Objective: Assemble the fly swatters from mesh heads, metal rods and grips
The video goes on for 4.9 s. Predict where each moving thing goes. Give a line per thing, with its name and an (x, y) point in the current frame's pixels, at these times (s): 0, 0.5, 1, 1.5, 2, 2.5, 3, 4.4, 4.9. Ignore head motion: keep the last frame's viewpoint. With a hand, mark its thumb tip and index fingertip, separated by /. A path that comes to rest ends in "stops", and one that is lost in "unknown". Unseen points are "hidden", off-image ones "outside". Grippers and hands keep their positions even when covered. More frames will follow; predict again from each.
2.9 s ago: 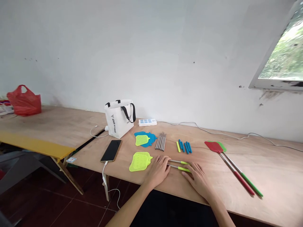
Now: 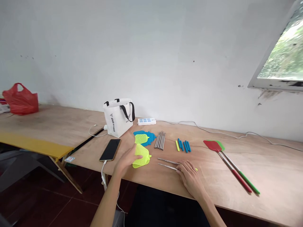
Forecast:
yellow mesh swatter head: (142, 153) (159, 148) (159, 149) (158, 149) (158, 150) (162, 152) (164, 154) (158, 164) (161, 157)
metal rod with yellow grip: (177, 170) (186, 164) (189, 163) (189, 163) (188, 162) (190, 165) (192, 173) (187, 176) (189, 171)
left hand: (141, 156)/(140, 148) (161, 147)/(160, 146) (160, 148)/(158, 148) (159, 148)/(158, 147) (160, 148)/(158, 149) (163, 151)/(161, 148) (164, 154)/(165, 149) (140, 165)/(138, 151) (159, 147)/(157, 152)
right hand: (179, 170)/(177, 172) (190, 170)/(181, 161) (192, 170)/(183, 157) (191, 169)/(183, 157) (193, 171)/(182, 157) (187, 166)/(181, 159) (182, 168)/(178, 163) (177, 172)/(173, 168) (182, 168)/(179, 168)

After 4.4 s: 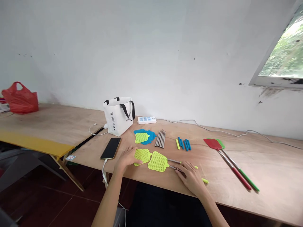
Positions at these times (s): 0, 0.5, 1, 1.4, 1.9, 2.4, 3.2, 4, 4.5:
yellow mesh swatter head: (158, 162) (161, 155) (165, 149) (163, 149) (156, 143) (159, 145) (150, 150) (145, 163) (149, 156)
metal rod with yellow grip: (187, 173) (189, 169) (191, 170) (188, 172) (183, 170) (185, 171) (180, 164) (176, 168) (178, 164)
left hand: (141, 163)/(138, 150) (159, 145)/(157, 150) (178, 162)/(181, 160) (178, 162)/(181, 160) (169, 153)/(172, 157) (175, 158)/(179, 161) (166, 165)/(167, 171) (142, 156)/(136, 151) (140, 156)/(138, 150)
right hand: (177, 170)/(173, 166) (182, 166)/(179, 166) (183, 165)/(178, 159) (180, 166)/(175, 161) (176, 165)/(173, 165) (178, 163)/(178, 158) (186, 167)/(183, 169) (183, 167)/(181, 159) (184, 165)/(181, 163)

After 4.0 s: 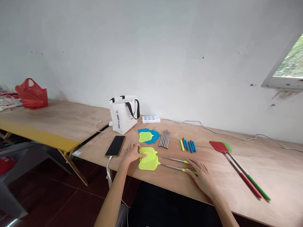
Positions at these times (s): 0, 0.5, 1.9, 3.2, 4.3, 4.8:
yellow mesh swatter head: (149, 163) (153, 156) (158, 158) stops
yellow mesh swatter head: (147, 152) (145, 156) (143, 134) (169, 153) stops
metal rod with yellow grip: (182, 161) (182, 161) (192, 161) (199, 172) stops
left hand: (146, 156)/(140, 150) (144, 155)/(142, 149) (143, 134)/(141, 133) (168, 148)/(168, 150) (165, 147)/(165, 150) (165, 146)/(164, 150)
right hand: (187, 169)/(186, 160) (189, 167)/(185, 165) (194, 164)/(190, 161) (189, 168)/(184, 162) stops

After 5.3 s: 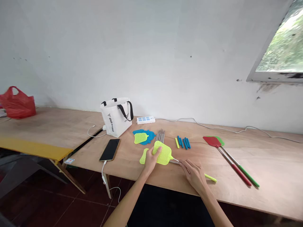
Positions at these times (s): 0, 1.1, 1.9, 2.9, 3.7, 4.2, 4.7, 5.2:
yellow mesh swatter head: (162, 153) (152, 147) (151, 152) (148, 154) stops
metal rod with yellow grip: (193, 170) (182, 157) (179, 158) (176, 158) stops
left hand: (163, 148)/(161, 152) (152, 142)/(152, 144) (152, 153)/(151, 149) (177, 173)/(176, 176) (177, 171)/(175, 177) (175, 168)/(171, 174) (175, 168)/(172, 174) (173, 163)/(170, 169)
right hand: (182, 164)/(178, 162) (189, 162)/(183, 158) (185, 161)/(186, 161) (180, 166)/(179, 171) (179, 166)/(179, 171) (179, 166)/(181, 173) (179, 167)/(180, 172) (180, 165)/(182, 171)

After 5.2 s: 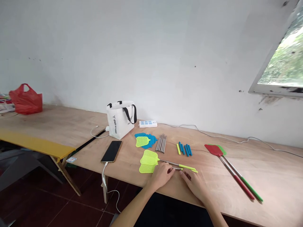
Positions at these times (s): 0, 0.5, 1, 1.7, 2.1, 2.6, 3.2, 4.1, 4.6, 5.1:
yellow mesh swatter head: (147, 168) (147, 168) (147, 168) (149, 165) (151, 160) (152, 157) stops
yellow mesh swatter head: (150, 158) (150, 158) (149, 159) (144, 154) (151, 149) (152, 145) (156, 151) (119, 138) (149, 149) (154, 151)
metal rod with yellow grip: (178, 169) (178, 169) (178, 169) (178, 169) (179, 162) (177, 157) stops
metal rod with yellow grip: (178, 165) (178, 165) (178, 166) (176, 167) (178, 164) (181, 163) (184, 169) (176, 159) (183, 169) (182, 173)
left hand: (174, 169)/(171, 176) (174, 169)/(172, 175) (174, 170)/(174, 172) (174, 169)/(174, 171) (173, 169)/(174, 168) (170, 157)/(173, 156) (173, 160)/(177, 163) (137, 141)/(144, 148) (168, 155)/(177, 161) (173, 160)/(178, 168)
right hand: (181, 171)/(183, 179) (181, 173)/(182, 180) (185, 170)/(185, 166) (185, 171)/(183, 174) (185, 169)/(183, 169) (187, 168)/(185, 170) (184, 171)/(178, 167) (196, 169)/(194, 169) (186, 172)/(181, 170) (179, 172)/(175, 169)

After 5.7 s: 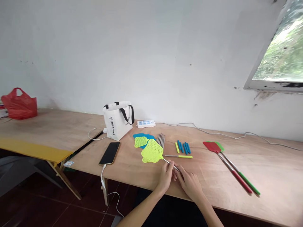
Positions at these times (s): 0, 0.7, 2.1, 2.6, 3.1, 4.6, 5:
yellow mesh swatter head: (152, 151) (153, 152) (127, 141) (115, 138) (123, 139) (155, 154) (129, 141)
metal rod with yellow grip: (181, 172) (181, 172) (177, 161) (173, 161) (176, 163) (184, 174) (180, 158)
left hand: (175, 161)/(176, 167) (176, 162)/(177, 168) (143, 142)/(147, 150) (134, 139)/(137, 146) (142, 142)/(148, 147) (174, 160)/(181, 168) (147, 142)/(153, 149)
right hand: (178, 172)/(174, 170) (177, 171)/(175, 170) (191, 169)/(190, 173) (193, 169)/(193, 174) (189, 169)/(194, 178) (179, 171)/(174, 169) (194, 164)/(193, 166)

